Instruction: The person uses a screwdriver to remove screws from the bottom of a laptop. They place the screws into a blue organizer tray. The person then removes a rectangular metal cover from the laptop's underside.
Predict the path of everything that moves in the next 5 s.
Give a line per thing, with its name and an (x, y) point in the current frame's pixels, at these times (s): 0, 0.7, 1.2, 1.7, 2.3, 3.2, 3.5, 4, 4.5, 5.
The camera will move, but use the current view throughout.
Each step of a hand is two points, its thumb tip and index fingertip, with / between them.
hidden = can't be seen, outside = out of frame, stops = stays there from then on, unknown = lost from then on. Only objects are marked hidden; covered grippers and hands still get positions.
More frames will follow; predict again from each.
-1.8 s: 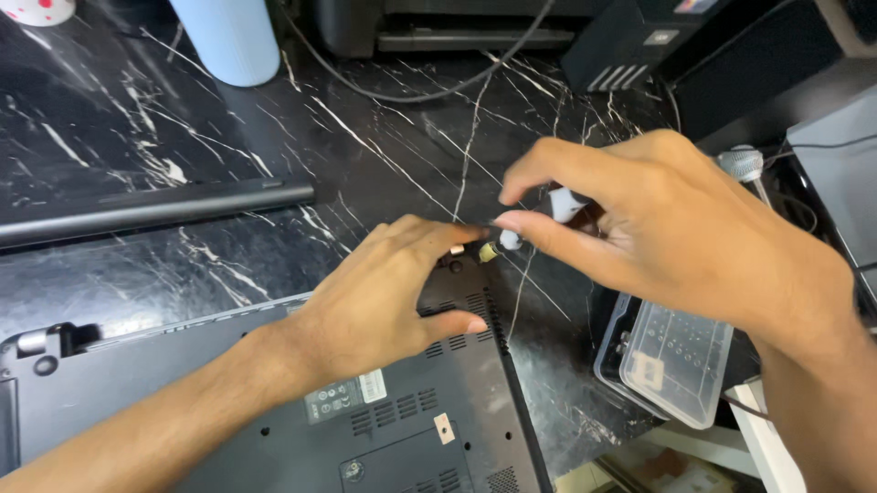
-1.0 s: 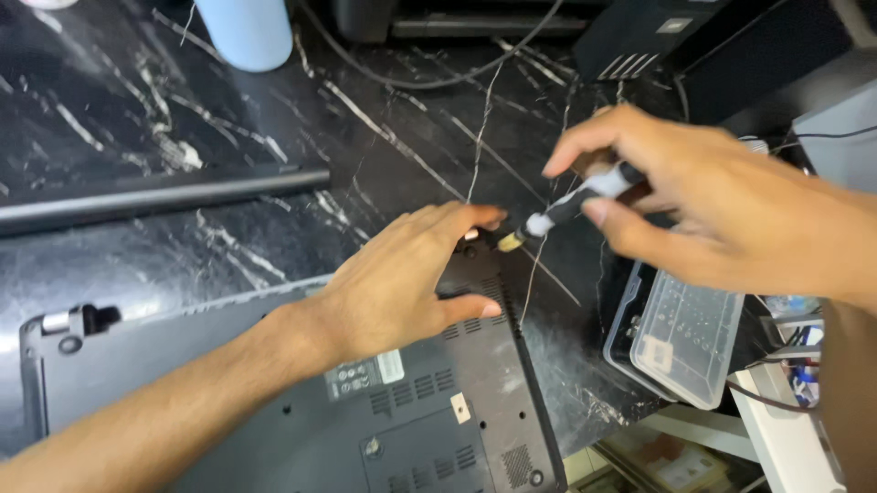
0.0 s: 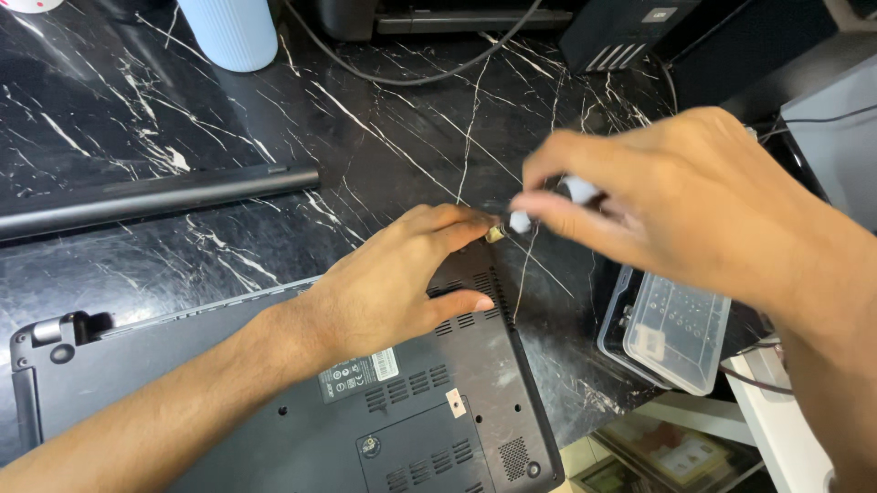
right hand: (529, 213)/(546, 192) (541, 204)/(545, 172) (563, 215)/(549, 179) (534, 219)/(566, 187) (554, 218)/(523, 179) (589, 242)/(545, 177) (557, 212)/(543, 166) (603, 248)/(559, 173) (584, 229)/(551, 190) (561, 189)/(565, 182)

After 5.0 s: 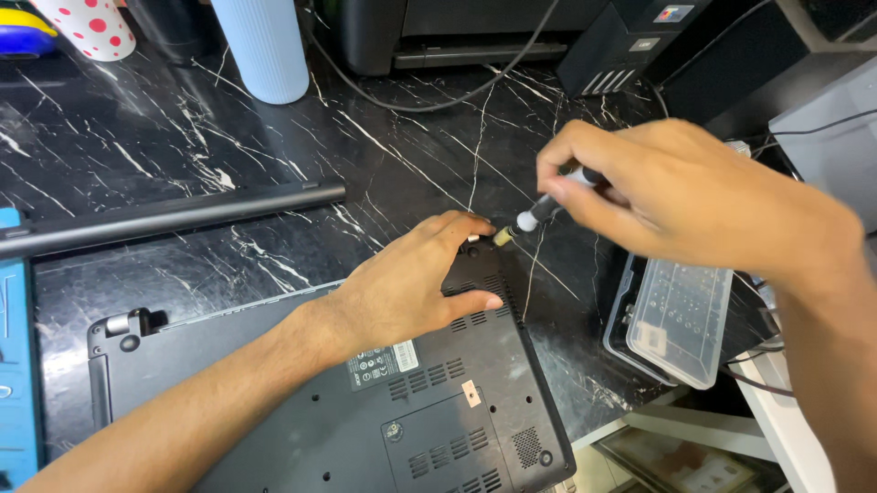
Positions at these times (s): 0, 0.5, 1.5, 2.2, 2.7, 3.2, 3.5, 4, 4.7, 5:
black and white precision screwdriver: (551, 203) (557, 200) (519, 164) outside outside outside outside outside outside outside
tiny dark screw: hidden hidden (360, 236) outside hidden hidden hidden hidden hidden hidden
left hand: (498, 302)/(488, 232) (499, 303)/(488, 231) (375, 250)/(383, 213) outside outside outside outside outside outside outside
right hand: (556, 195)/(560, 190) (539, 216)/(557, 195) (526, 150)/(583, 100) outside outside outside outside outside outside outside

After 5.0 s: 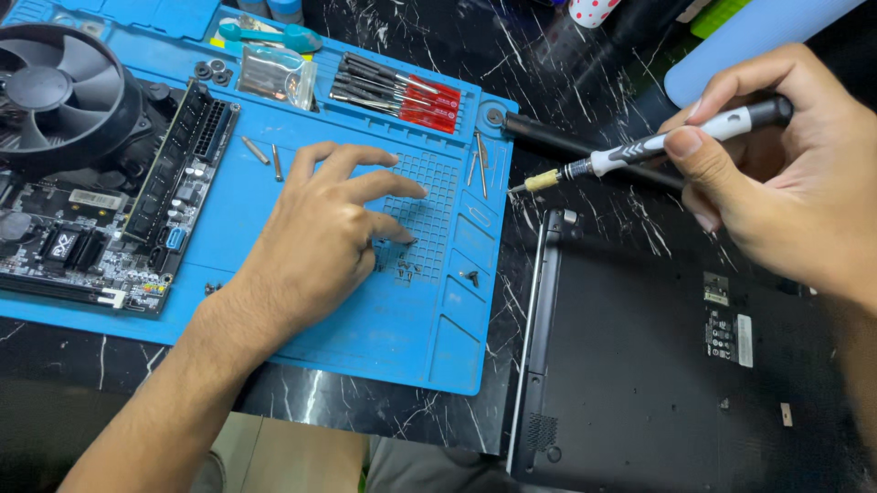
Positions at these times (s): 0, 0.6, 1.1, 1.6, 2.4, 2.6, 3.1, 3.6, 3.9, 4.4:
black and white precision screwdriver: (650, 148) (727, 166) outside outside outside outside outside outside outside outside
left hand: (362, 243)/(408, 245) (378, 233)/(451, 218) (769, 284)/(861, 270) (761, 271)/(845, 284) (806, 267)/(876, 290) (822, 269)/(866, 286) (805, 261)/(863, 285) (800, 261)/(852, 283) (803, 274)/(830, 279) (784, 258)/(821, 280)
right hand: (670, 129)/(706, 113) (757, 146)/(800, 117) outside outside outside outside outside outside outside outside

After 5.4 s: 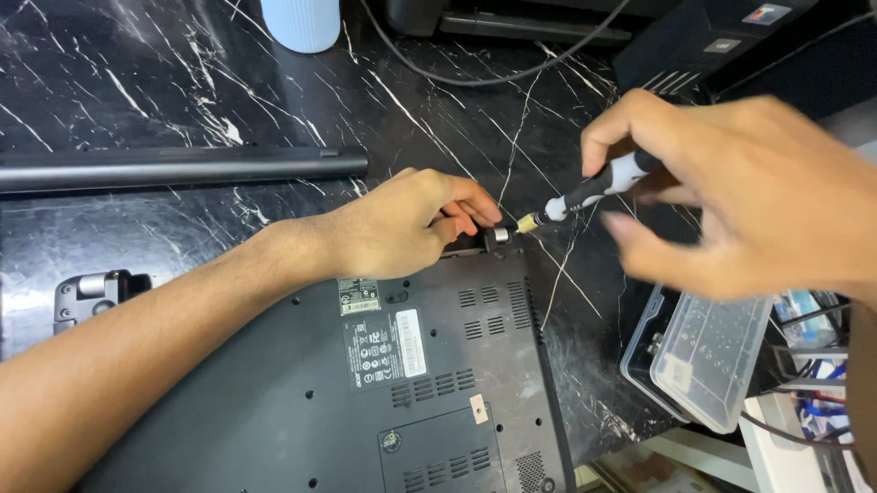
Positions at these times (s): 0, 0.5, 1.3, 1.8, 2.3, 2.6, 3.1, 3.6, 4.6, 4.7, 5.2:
black and white precision screwdriver: (586, 192) (613, 200) (628, 241) (777, 459) hidden hidden hidden hidden outside outside (561, 469)
black laptop: (312, 386) (312, 386) (312, 386) (312, 386) (312, 386) (312, 386) (312, 386) (312, 386) (312, 386) (312, 386) (350, 406)
tiny dark screw: hidden hidden hidden (472, 260) outside outside hidden hidden hidden hidden hidden
left hand: (440, 218)/(495, 226) (443, 226)/(494, 230) (445, 244)/(503, 235) (385, 354)/(406, 273) outside outside outside outside outside outside/(105, 440) (77, 427)/(79, 323)
right hand: (612, 233)/(598, 164) (646, 262)/(610, 167) (635, 207)/(614, 176) (706, 197)/(766, 182) outside/(39, 256) outside outside outside (352, 369)/(345, 327) (405, 376)/(388, 331) (577, 350)/(555, 299)

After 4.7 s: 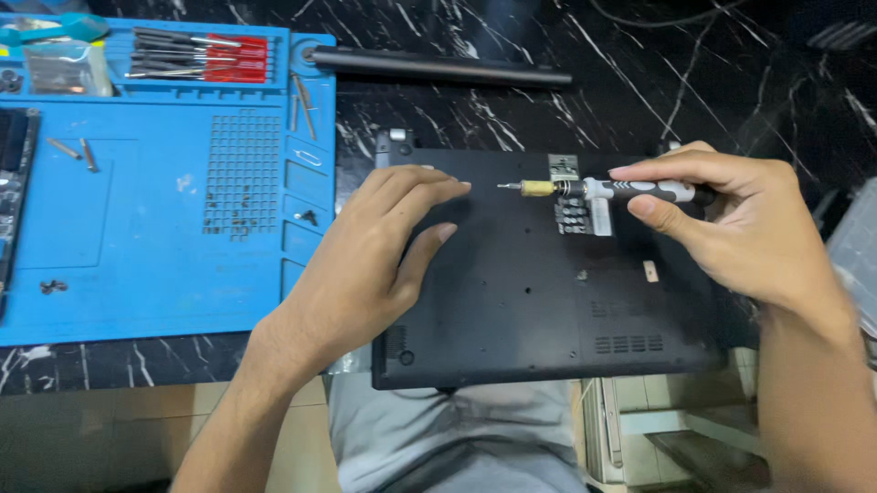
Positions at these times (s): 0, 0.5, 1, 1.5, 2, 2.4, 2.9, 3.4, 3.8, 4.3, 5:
black and white precision screwdriver: (608, 190) (797, 200) (792, 208) (797, 183) stops
black laptop: (545, 267) (540, 268) (534, 261) (583, 249) (601, 252) stops
silver metal optical drive: hidden hidden hidden hidden (442, 186) (443, 178) (443, 174) (442, 176) (446, 191) (439, 197) (427, 197)
left hand: (450, 229)/(466, 191) (405, 212)/(415, 145) (385, 230)/(408, 157) (434, 202)/(452, 138) (445, 207)/(429, 121) (453, 206)/(439, 115) (446, 207)/(437, 108) (435, 210)/(427, 106) (431, 213)/(460, 115) (429, 281)/(449, 99) (399, 274)/(434, 107)
right hand: (631, 206)/(620, 174) (758, 228)/(740, 186) (738, 249)/(723, 207) (705, 220)/(711, 170) (499, 175)/(488, 117) (492, 163)/(481, 125) stops

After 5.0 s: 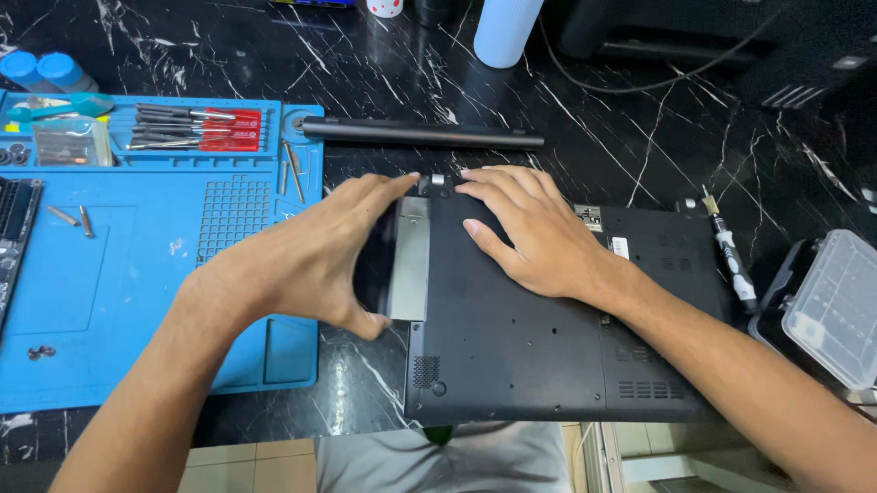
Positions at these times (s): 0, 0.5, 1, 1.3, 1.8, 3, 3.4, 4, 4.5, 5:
silver metal optical drive: (407, 259) (402, 266) (385, 262) (411, 261) (415, 245) (577, 178) (689, 149) (670, 131) (656, 130) (656, 130)
left hand: (381, 332)/(413, 176) (403, 342)/(435, 181) (366, 334)/(400, 180) (416, 326)/(445, 182) (398, 318)/(440, 167) (555, 257)/(584, 76) (678, 204)/(683, 92) (657, 178)/(660, 84) (664, 310)/(669, 206) (621, 304)/(617, 195)
right hand: (470, 225)/(458, 190) (469, 226)/(457, 192) (473, 230)/(461, 192) (492, 226)/(482, 190) (509, 219)/(498, 182) (655, 157)/(638, 110) (737, 140)/(730, 111) (730, 155)/(713, 132) (740, 266)/(751, 242) (669, 297)/(705, 246)

